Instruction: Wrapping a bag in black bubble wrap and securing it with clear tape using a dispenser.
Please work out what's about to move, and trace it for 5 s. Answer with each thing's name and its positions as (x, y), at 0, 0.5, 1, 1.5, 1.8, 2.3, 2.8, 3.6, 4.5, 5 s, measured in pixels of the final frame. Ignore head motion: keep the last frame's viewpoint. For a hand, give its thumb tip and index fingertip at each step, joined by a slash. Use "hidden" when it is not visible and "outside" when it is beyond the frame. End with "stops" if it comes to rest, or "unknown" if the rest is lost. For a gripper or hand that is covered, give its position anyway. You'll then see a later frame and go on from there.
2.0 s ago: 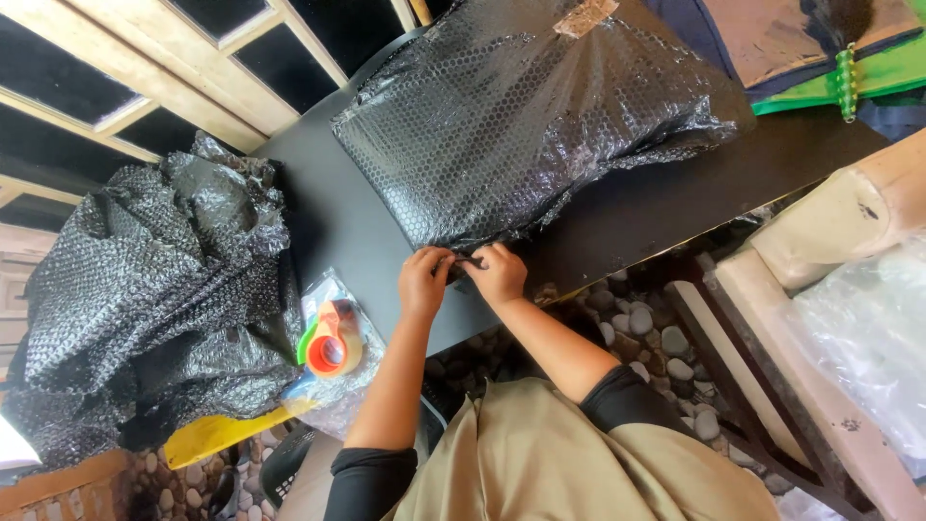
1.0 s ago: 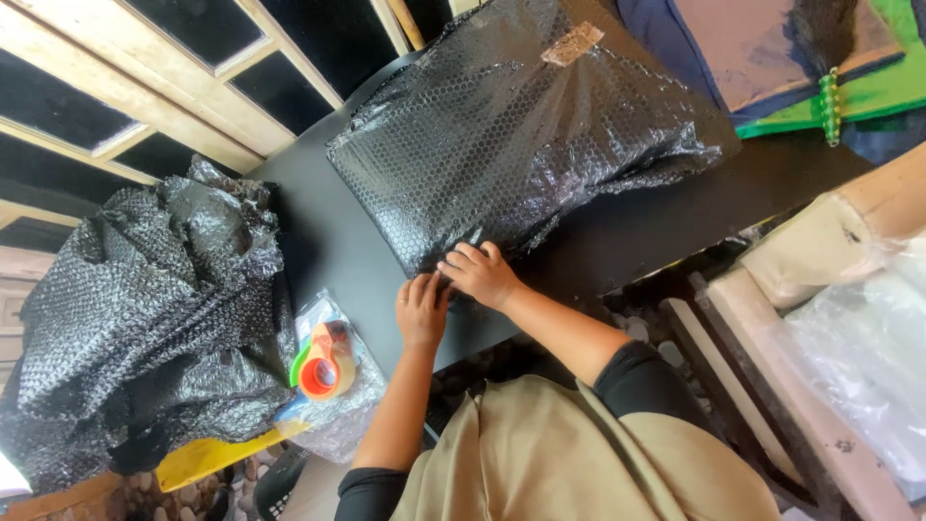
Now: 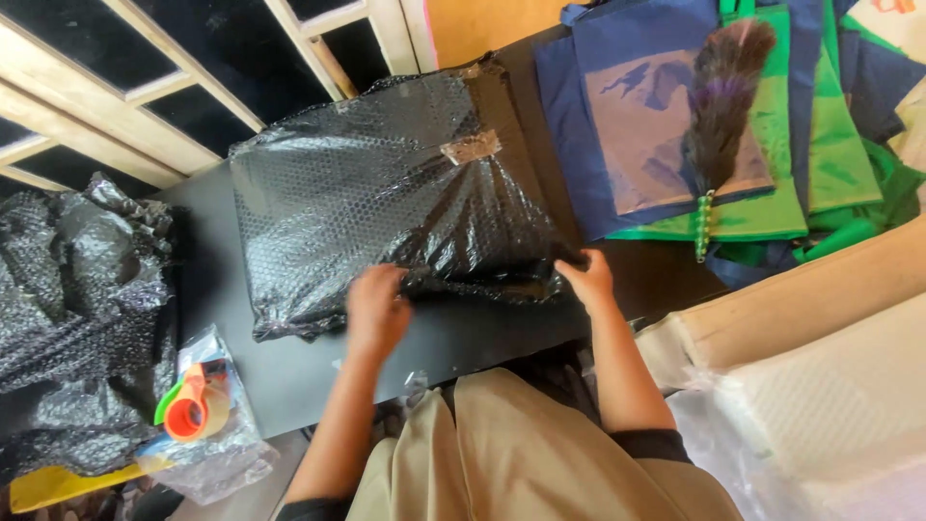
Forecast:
left hand: (400, 305)/(401, 274) (520, 292)/(530, 285) (527, 275)/(527, 277) (528, 265)/(522, 266) (431, 320)/(430, 309) (349, 418)/(338, 423) (410, 399)/(398, 400) (412, 378)/(405, 375) (410, 382)/(416, 374) (404, 377)/(399, 367)
right hand: (553, 264)/(582, 253) (546, 275)/(545, 258) (541, 285)/(534, 271) (542, 259)/(548, 244) (531, 255)/(555, 225) stops

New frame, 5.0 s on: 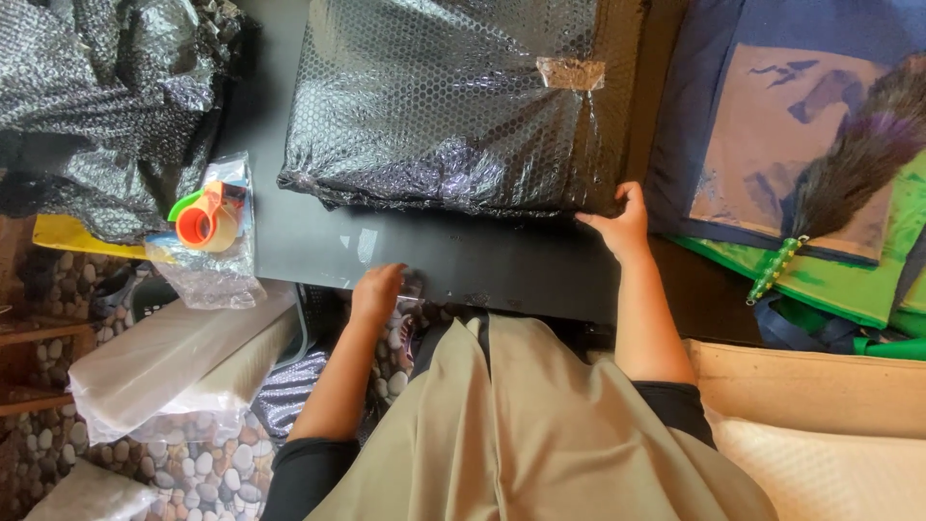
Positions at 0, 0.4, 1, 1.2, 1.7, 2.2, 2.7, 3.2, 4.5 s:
left hand: (399, 278)/(399, 266) (397, 307)/(387, 296) (403, 301)/(392, 295) (405, 300)/(394, 295) (401, 297)/(398, 298) (395, 302)/(393, 301) (402, 300)/(395, 296) (403, 297)/(401, 298) (415, 307)/(414, 309)

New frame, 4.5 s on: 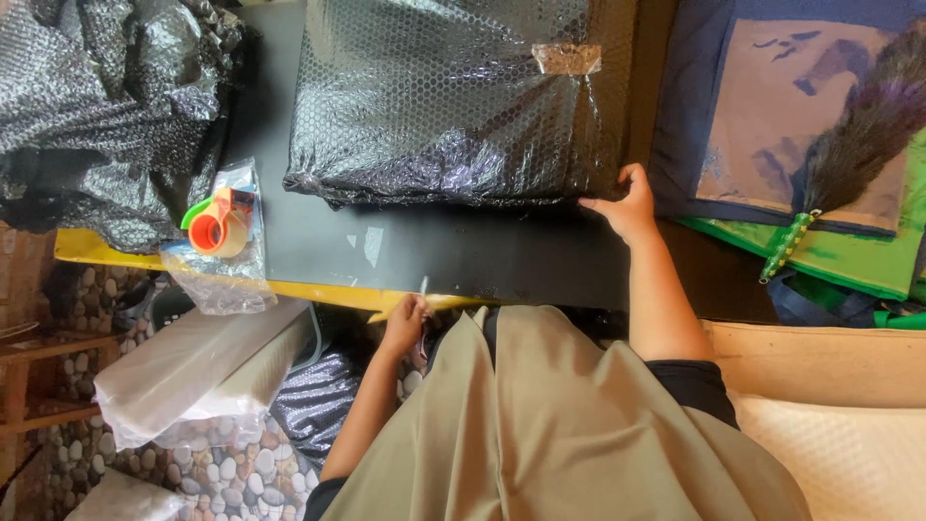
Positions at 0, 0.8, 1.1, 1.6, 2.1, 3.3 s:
piece of clear tape: (424, 289) (531, 243) (570, 226) (581, 200) (579, 205) (586, 181)
left hand: (426, 304)/(424, 306) (521, 263)/(513, 253) (561, 234)/(550, 226) (566, 208)/(557, 207) (563, 210)/(557, 208) (576, 198)/(586, 182)
right hand: (578, 200)/(621, 181) (584, 206)/(591, 205) (592, 207)/(629, 187) (589, 204)/(618, 177) (590, 195)/(595, 191) (597, 179)/(601, 171)

